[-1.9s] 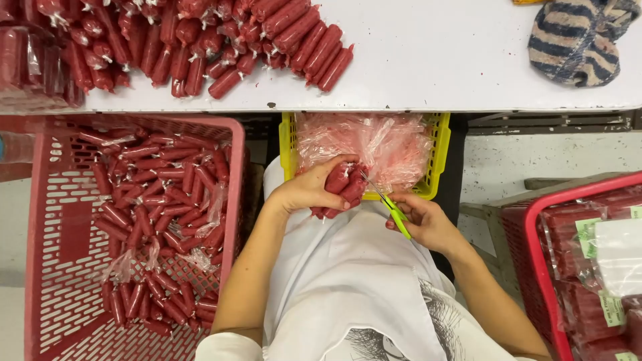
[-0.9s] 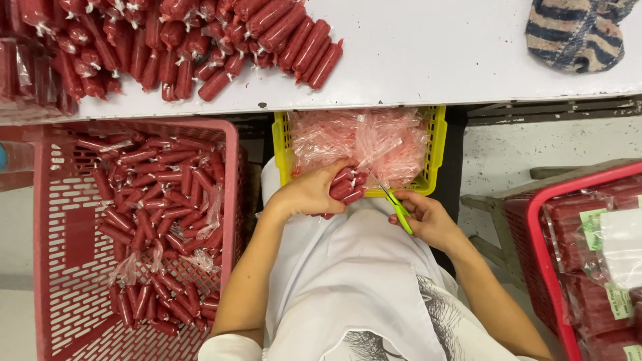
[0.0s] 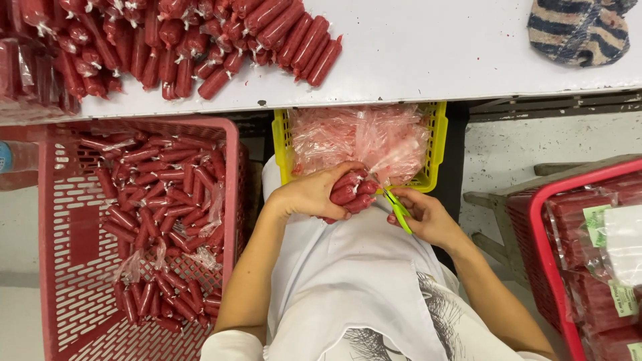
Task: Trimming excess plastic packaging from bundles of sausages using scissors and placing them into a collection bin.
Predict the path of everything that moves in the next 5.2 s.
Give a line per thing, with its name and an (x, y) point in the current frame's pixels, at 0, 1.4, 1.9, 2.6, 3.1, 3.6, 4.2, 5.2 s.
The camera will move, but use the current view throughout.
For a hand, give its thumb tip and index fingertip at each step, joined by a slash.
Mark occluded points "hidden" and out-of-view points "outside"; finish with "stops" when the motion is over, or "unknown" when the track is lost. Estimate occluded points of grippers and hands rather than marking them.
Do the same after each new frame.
green-handled scissors: (395, 207) (387, 185) (373, 184) (384, 197) (366, 174) (354, 183) (366, 186) (355, 187)
bundle of red sausages: (351, 192) (324, 122) (330, 120) (300, 146) (147, 249) (146, 314) hidden hidden
left hand: (347, 221)/(365, 169) (320, 108)/(318, 104) (316, 113)/(330, 106) (293, 142)/(303, 123) (143, 238)/(129, 241) (164, 310)/(140, 321) (198, 286)/(152, 287) (222, 273)/(191, 264)
right hand: (393, 221)/(390, 192) (384, 205)/(378, 184) (376, 196)/(375, 171) (381, 216)/(371, 193) (368, 192)/(365, 178) (359, 200)/(353, 183) (369, 201)/(362, 183) (364, 200)/(353, 183)

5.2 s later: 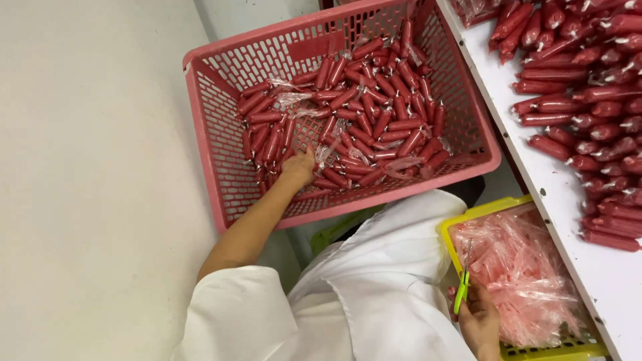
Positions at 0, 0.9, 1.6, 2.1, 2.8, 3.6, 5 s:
green-handled scissors: (463, 281) (459, 280) (455, 279) (454, 287) (451, 284) (449, 286) (486, 343)
bundle of red sausages: hidden hidden hidden (331, 66) (347, 59) (339, 77) (538, 301)
left hand: (313, 177)/(309, 143) (317, 160)/(309, 147) (254, 94)/(250, 84) (343, 68)/(320, 58) (350, 76)/(347, 58) (341, 100)/(334, 64) (524, 308)/(547, 298)
right hand: (456, 294)/(464, 277) (451, 292)/(462, 275) (445, 289)/(459, 274) (441, 296)/(457, 282) (439, 294)/(451, 278) (443, 300)/(454, 281) (464, 348)/(494, 336)

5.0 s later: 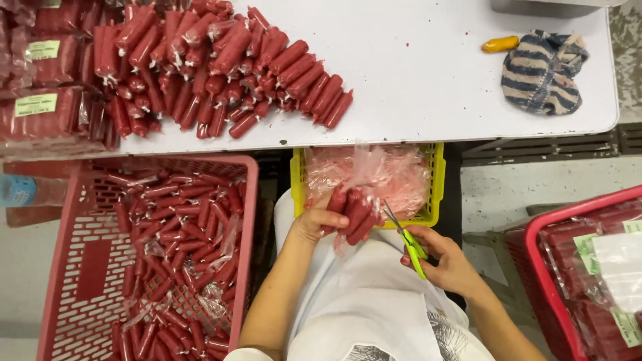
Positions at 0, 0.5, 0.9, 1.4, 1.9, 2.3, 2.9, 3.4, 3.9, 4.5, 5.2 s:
green-handled scissors: (406, 241) (405, 244) (401, 244) (408, 248) (409, 247) (408, 240) (404, 231) (416, 237) (408, 231) (404, 226) (396, 225)
bundle of red sausages: (352, 213) (341, 217) (341, 221) (347, 218) (347, 218) (346, 215) (352, 226) (358, 213) (359, 208) (362, 209) (359, 214)
left hand: (352, 229)/(354, 202) (333, 232)/(361, 193) (338, 215)/(371, 198) (342, 211)/(373, 193) (346, 212)/(369, 188) (348, 213)/(370, 191) (355, 227)/(379, 196) (365, 229)/(371, 182) (364, 229)/(368, 178) (369, 233)/(373, 174) (363, 240)/(370, 192)
right hand: (405, 263)/(403, 231) (410, 263)/(400, 236) (407, 260)/(393, 235) (415, 265)/(400, 239) (413, 266)/(399, 238) (412, 261)/(400, 238) (405, 247)/(394, 222) (418, 253)/(406, 227) (409, 249)/(400, 226) (403, 242)/(396, 220) (396, 240)/(391, 220)

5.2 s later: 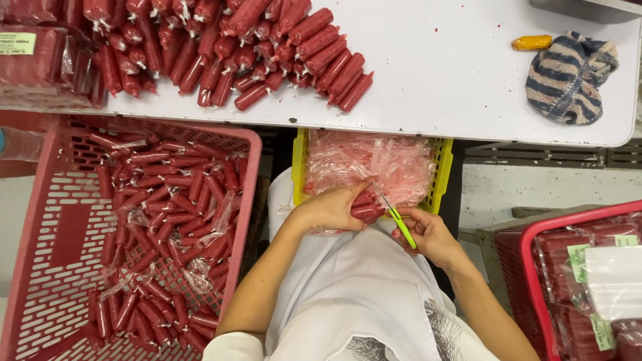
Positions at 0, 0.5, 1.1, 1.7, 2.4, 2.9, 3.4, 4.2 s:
green-handled scissors: (397, 219) (388, 218) (386, 218) (388, 217) (384, 216) (382, 217) (386, 212) (396, 196)
bundle of red sausages: (364, 206) (323, 170) (336, 170) (336, 167) (330, 169) (337, 167) (353, 172) (236, 206)
left hand: (366, 232)/(377, 183) (323, 165)/(323, 158) (341, 162)/(336, 161) (344, 163)/(335, 159) (329, 159)/(332, 152) (346, 165)/(334, 160) (371, 170)/(352, 168) (248, 206)/(220, 189)
right hand: (395, 234)/(392, 213) (387, 234)/(389, 206) (382, 230)/(381, 203) (384, 234)/(383, 212) (378, 234)/(380, 209) (377, 231)/(381, 208) (380, 227)/(375, 209) (390, 210)/(388, 198)

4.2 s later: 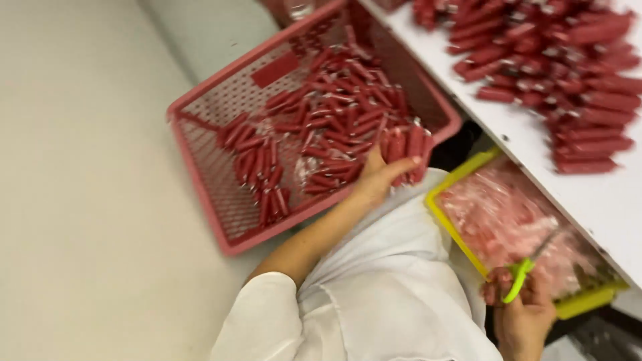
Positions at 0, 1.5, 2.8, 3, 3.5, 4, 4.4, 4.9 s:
green-handled scissors: (524, 269) (519, 226) (532, 241) (523, 240) (522, 242) (512, 235) (507, 237) (499, 233)
bundle of red sausages: hidden hidden (300, 112) (302, 115) (307, 99) (296, 103) (290, 111) (293, 106)
left hand: (418, 160)/(405, 131) (264, 150)/(258, 134) (304, 134)/(294, 105) (310, 135)/(297, 119) (304, 116)/(296, 91) (291, 119)/(284, 105) (289, 127)/(279, 105) (311, 112)/(275, 105)
right hand: (507, 273)/(511, 263) (517, 247)/(526, 217) (519, 257)/(541, 231) (514, 258)/(532, 231) (513, 258)/(532, 233) (507, 253)/(520, 227) (503, 255)/(515, 228) (493, 251)/(505, 225)

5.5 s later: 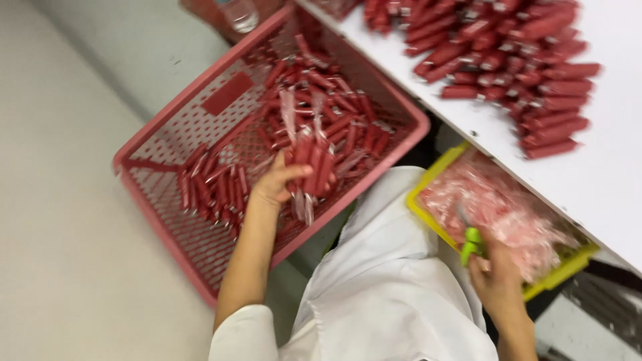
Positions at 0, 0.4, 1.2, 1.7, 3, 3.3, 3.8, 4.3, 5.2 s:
green-handled scissors: (470, 238) (488, 262) (477, 277) (486, 273) (477, 271) (497, 277) (499, 268) (512, 264) (506, 265)
bundle of red sausages: (310, 165) (471, 220) (481, 231) (486, 224) (487, 237) (493, 230) (516, 196) (514, 201) (504, 197)
left hand: (310, 172)/(318, 143) (468, 239)/(501, 203) (473, 250)/(506, 225) (483, 242)/(516, 213) (476, 247)/(497, 226) (482, 245)/(505, 221) (526, 187)/(542, 192) (534, 200)/(521, 192) (528, 193)/(512, 183)
right hand: (473, 257)/(482, 230) (478, 280)/(492, 250) (469, 290)/(483, 263) (474, 290)/(490, 262) (466, 282)/(481, 257) (484, 286)/(504, 265) (491, 280)/(511, 262) (490, 269)/(511, 256) (498, 278)/(498, 265)

